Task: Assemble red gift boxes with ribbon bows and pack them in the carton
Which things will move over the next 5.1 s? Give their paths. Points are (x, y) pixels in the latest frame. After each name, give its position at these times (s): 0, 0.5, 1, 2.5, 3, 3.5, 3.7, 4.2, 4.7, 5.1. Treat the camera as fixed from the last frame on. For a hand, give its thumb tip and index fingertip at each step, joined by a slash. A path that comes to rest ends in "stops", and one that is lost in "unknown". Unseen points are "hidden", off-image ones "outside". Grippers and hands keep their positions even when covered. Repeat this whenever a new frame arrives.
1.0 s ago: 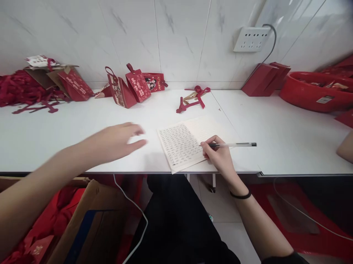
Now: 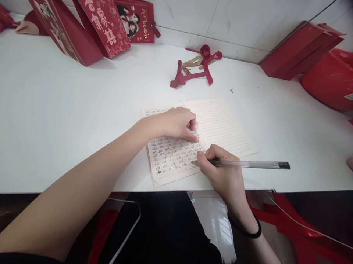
clear pen with black cap: (240, 164) (241, 164) (250, 166) hidden hidden hidden (192, 193) (80, 160) (57, 192) (69, 193)
red triangular gift box with couple picture: (66, 33) (66, 33) (66, 33) (66, 33) (56, 37) (59, 101) (98, 147) (98, 155) (94, 165) (98, 167)
left hand: (197, 143)/(191, 132) (196, 142)/(192, 132) (197, 142)/(191, 132) (120, 58)/(118, 51) outside unknown
right hand: (200, 153)/(213, 168) (203, 155)/(215, 168) (206, 152)/(221, 167) unknown

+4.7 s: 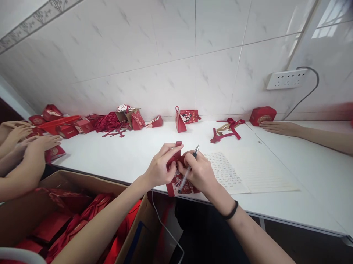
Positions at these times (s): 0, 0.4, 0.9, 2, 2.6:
clear pen with black cap: (189, 169) (192, 170) (194, 173) (195, 171) (241, 171)
left hand: (172, 162)/(185, 147) (174, 162)/(187, 146) (176, 160)/(188, 147) (177, 161)/(187, 149) (173, 175)/(172, 153)
right hand: (183, 159)/(185, 166) (189, 159)/(188, 168) (187, 160)/(192, 169) (190, 162)/(191, 168) (230, 160)/(231, 159)

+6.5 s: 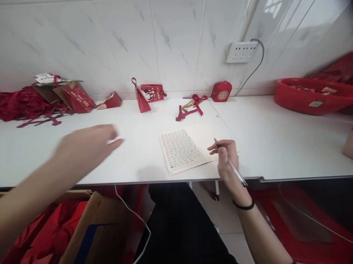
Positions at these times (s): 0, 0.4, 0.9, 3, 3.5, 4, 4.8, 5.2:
clear pen with black cap: (231, 164) (221, 156) (221, 150) hidden hidden (201, 146) (195, 143) (199, 142)
red triangular gift box with gold characters: (142, 99) (142, 99) (142, 99) (138, 99) (171, 95) (182, 144) stops
right hand: (219, 146)/(217, 144) (198, 146)/(206, 150) (200, 153)/(210, 158) unknown

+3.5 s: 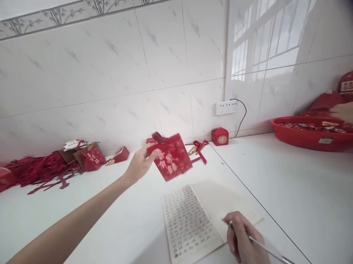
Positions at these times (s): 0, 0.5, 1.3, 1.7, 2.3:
clear pen with black cap: hidden (207, 230) (200, 217) (204, 218) (203, 218)
red triangular gift box with gold characters: (171, 157) outside outside outside outside
left hand: (157, 151)/(159, 149) (176, 201)/(180, 197) (177, 190)/(190, 180) (178, 191)/(188, 179) (176, 190)/(188, 183)

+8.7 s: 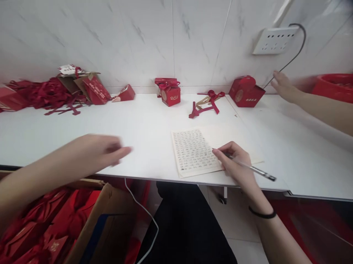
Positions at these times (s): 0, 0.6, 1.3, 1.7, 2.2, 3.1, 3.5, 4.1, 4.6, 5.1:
clear pen with black cap: (244, 164) (248, 159) (247, 159) (249, 157) (247, 157) hidden hidden hidden (199, 209) (165, 195)
red hexagonal gift box with ribbon bow: (170, 94) (170, 94) (170, 94) (170, 94) (170, 94) (169, 91) (168, 95) (171, 125) (173, 161) (178, 153)
left hand: (127, 149)/(116, 156) (217, 159)/(206, 152) (219, 160)/(208, 149) (219, 159)/(209, 149) (218, 159)/(209, 149) (179, 93)/(167, 88) (171, 90)/(154, 83) (174, 132)/(170, 111) (145, 150)/(145, 129) (170, 146)/(173, 146)
right hand: (214, 150)/(220, 154) (222, 155)/(233, 165) stops

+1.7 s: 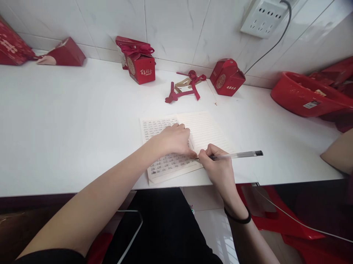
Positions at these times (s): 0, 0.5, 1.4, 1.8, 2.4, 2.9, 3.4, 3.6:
clear pen with black cap: (230, 155) (228, 156) hidden hidden hidden outside (112, 250) (108, 226)
red hexagonal gift box with ribbon bow: (141, 67) (141, 67) (138, 61) (137, 68) (137, 113) (128, 184) (144, 159) (145, 160)
left hand: (198, 157)/(187, 144) (196, 156)/(186, 144) (151, 67)/(134, 55) (141, 62)/(112, 44) (138, 125)/(135, 90) (66, 167)/(73, 119) (129, 152)/(137, 148) (127, 144)/(136, 151)

